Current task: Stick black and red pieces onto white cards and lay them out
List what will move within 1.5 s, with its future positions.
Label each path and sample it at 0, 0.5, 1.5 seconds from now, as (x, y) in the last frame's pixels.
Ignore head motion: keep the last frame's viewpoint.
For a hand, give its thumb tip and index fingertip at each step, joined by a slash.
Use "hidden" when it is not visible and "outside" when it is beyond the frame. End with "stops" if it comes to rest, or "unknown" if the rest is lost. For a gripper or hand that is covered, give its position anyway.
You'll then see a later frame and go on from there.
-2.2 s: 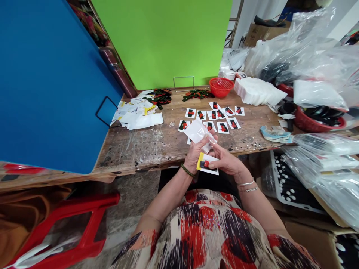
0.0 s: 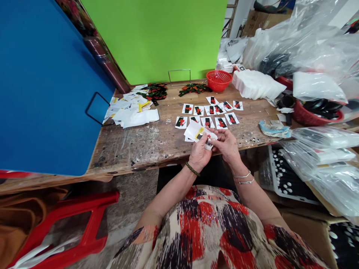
small translucent plastic bag: (200, 134) (198, 135) (221, 141)
white card with yellow strip and black and red pieces: (206, 139) (204, 138) (218, 143)
left hand: (206, 131)/(206, 125) (205, 132)/(208, 127) (213, 136)/(212, 134)
right hand: (208, 140)/(217, 133) (208, 140)/(216, 136) (220, 139)/(228, 138)

